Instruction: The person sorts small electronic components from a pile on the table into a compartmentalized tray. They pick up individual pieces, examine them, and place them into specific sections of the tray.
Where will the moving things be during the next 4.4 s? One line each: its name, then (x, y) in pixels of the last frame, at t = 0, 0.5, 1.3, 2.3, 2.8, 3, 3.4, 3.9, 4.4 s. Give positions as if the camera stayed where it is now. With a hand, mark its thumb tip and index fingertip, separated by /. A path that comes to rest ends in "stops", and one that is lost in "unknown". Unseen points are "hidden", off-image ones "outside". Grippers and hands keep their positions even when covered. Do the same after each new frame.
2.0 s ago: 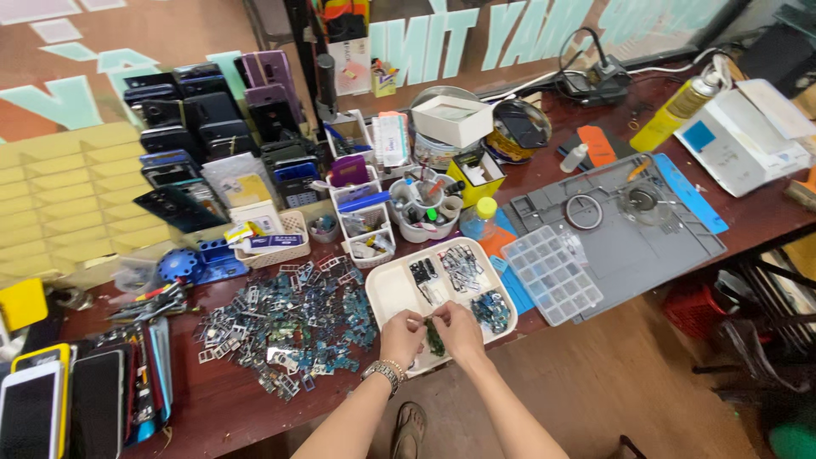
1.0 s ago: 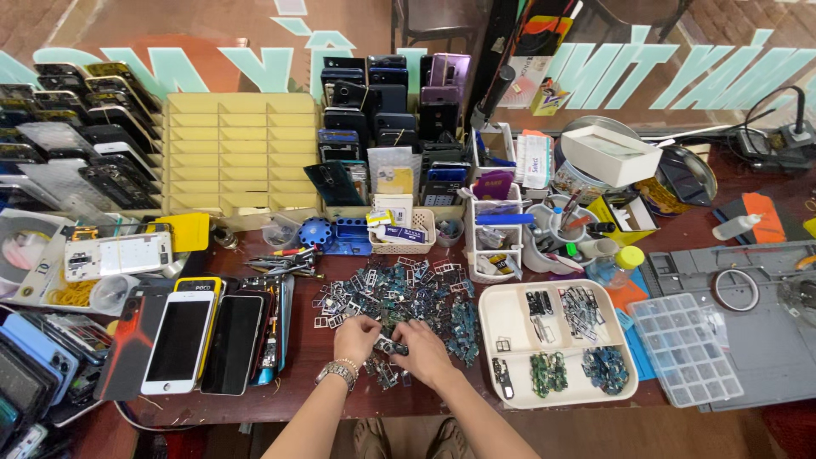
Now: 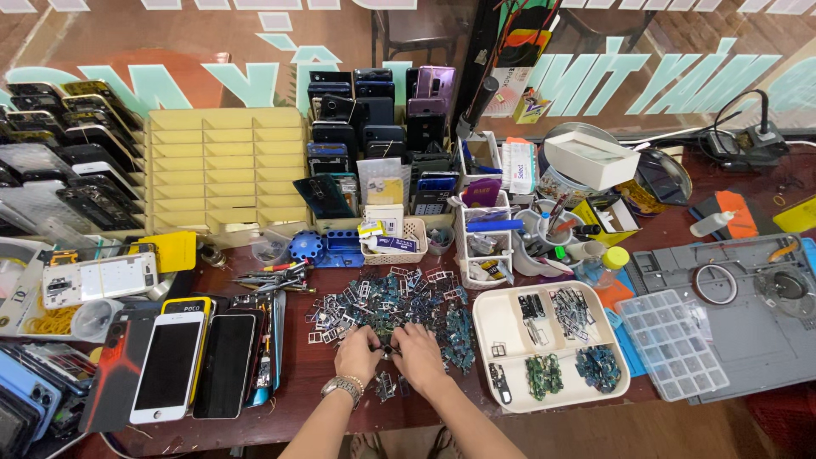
black phone board with silver patch: (388, 348) (409, 333) (498, 373) (511, 373) (511, 373) (511, 373) (511, 373) hidden hidden
flat silver metal plate: hidden hidden (380, 339) (384, 343) (385, 344) (388, 338) (393, 327) (477, 353) (493, 368)
left hand: (380, 354)/(373, 342) (399, 323)/(398, 322) (482, 352)/(484, 352) (369, 336)/(362, 333) (375, 341)/(372, 338) (365, 330)/(361, 329) (386, 321)/(388, 317) (470, 341)/(469, 338) (476, 349)/(480, 347)
right hand: (395, 358)/(396, 344) (416, 334)/(417, 327) (506, 374)/(510, 367) (403, 345)/(403, 329) (397, 348)/(396, 326) (394, 344)/(396, 332) (404, 329)/(405, 318) (489, 346)/(488, 342) (503, 375)/(512, 358)

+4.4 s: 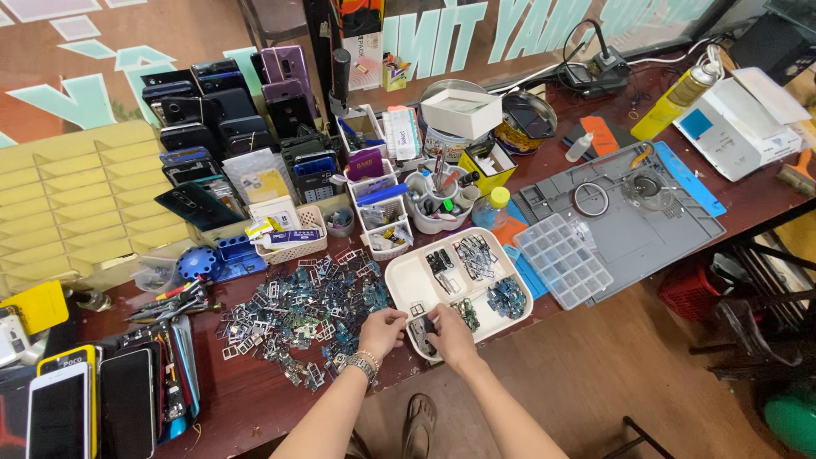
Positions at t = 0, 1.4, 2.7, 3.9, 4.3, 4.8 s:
thin small metal strip: hidden hidden (338, 315) (459, 256) (478, 256) hidden
left hand: (402, 321)/(406, 319) (290, 333)/(292, 329) (333, 322)/(326, 318) (457, 260)/(454, 257) (464, 267)/(465, 262) (430, 264)/(435, 260)
right hand: (429, 338)/(434, 320) (335, 331)/(339, 325) (344, 317)/(350, 313) (463, 258)/(463, 257) (479, 260)/(480, 257) (440, 260)/(441, 251)

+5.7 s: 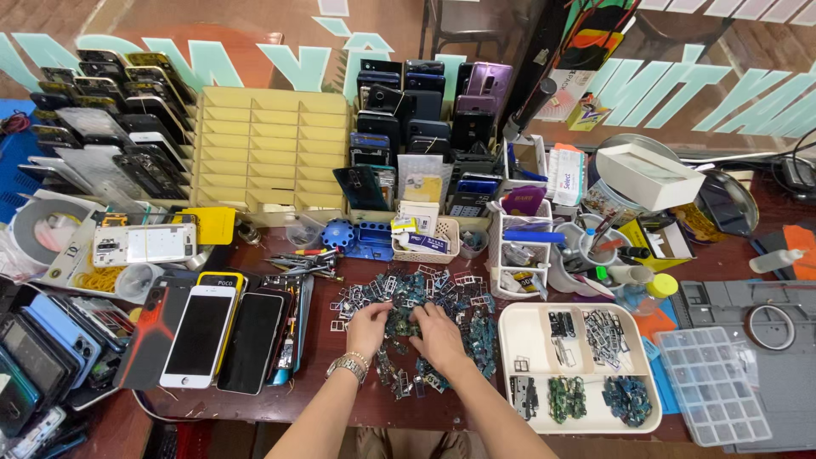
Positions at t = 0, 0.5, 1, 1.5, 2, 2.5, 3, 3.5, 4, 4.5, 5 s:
small green circuit board: (402, 328) (402, 319) (414, 316) (454, 316) (555, 374) hidden hidden hidden hidden hidden hidden
left hand: (385, 310)/(389, 306) (392, 317)/(396, 317) (405, 309)/(405, 306) (445, 318)/(446, 315) (527, 369)/(527, 363) (532, 359)/(537, 356) (447, 322)/(452, 317) (425, 323)/(424, 317) (430, 327)/(431, 319) (436, 334)/(430, 327) (432, 330)/(428, 326)
right hand: (414, 342)/(415, 320) (408, 330)/(418, 323) (414, 314)/(424, 318) (452, 327)/(457, 324) (551, 379)/(559, 378) (552, 362)/(559, 355) (473, 329)/(478, 321) (448, 341)/(456, 317) (451, 334)/(453, 323) (449, 333)/(455, 324) (452, 323)/(459, 319)

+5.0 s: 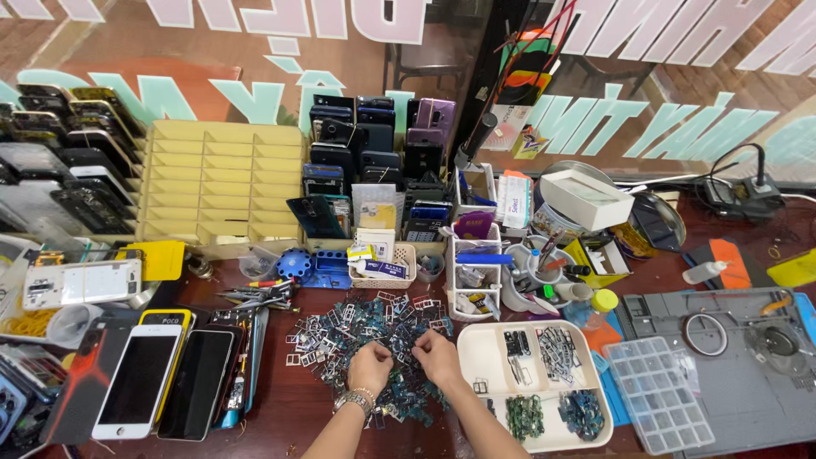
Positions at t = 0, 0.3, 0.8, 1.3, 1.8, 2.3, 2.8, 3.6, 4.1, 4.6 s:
tiny dark phone component: (416, 348) (422, 340) (421, 342) (418, 339) (418, 334) (412, 328) (447, 338) (568, 355) hidden hidden
left hand: (394, 357)/(390, 354) (401, 359)/(394, 354) (398, 356)/(393, 351) (391, 336)/(385, 331) (394, 334)/(389, 331) (382, 337)/(380, 331) (437, 342)/(437, 341) (538, 369)/(537, 362) (455, 342)/(461, 338) (382, 341)/(381, 337)
right hand: (414, 350)/(421, 345) (420, 350)/(422, 338) (419, 348)/(420, 337) (419, 344)/(419, 334) (417, 340)/(417, 333) (413, 333)/(415, 325) (448, 345)/(450, 335) (573, 367)/(573, 350) (474, 348)/(474, 337) (414, 356)/(415, 344)

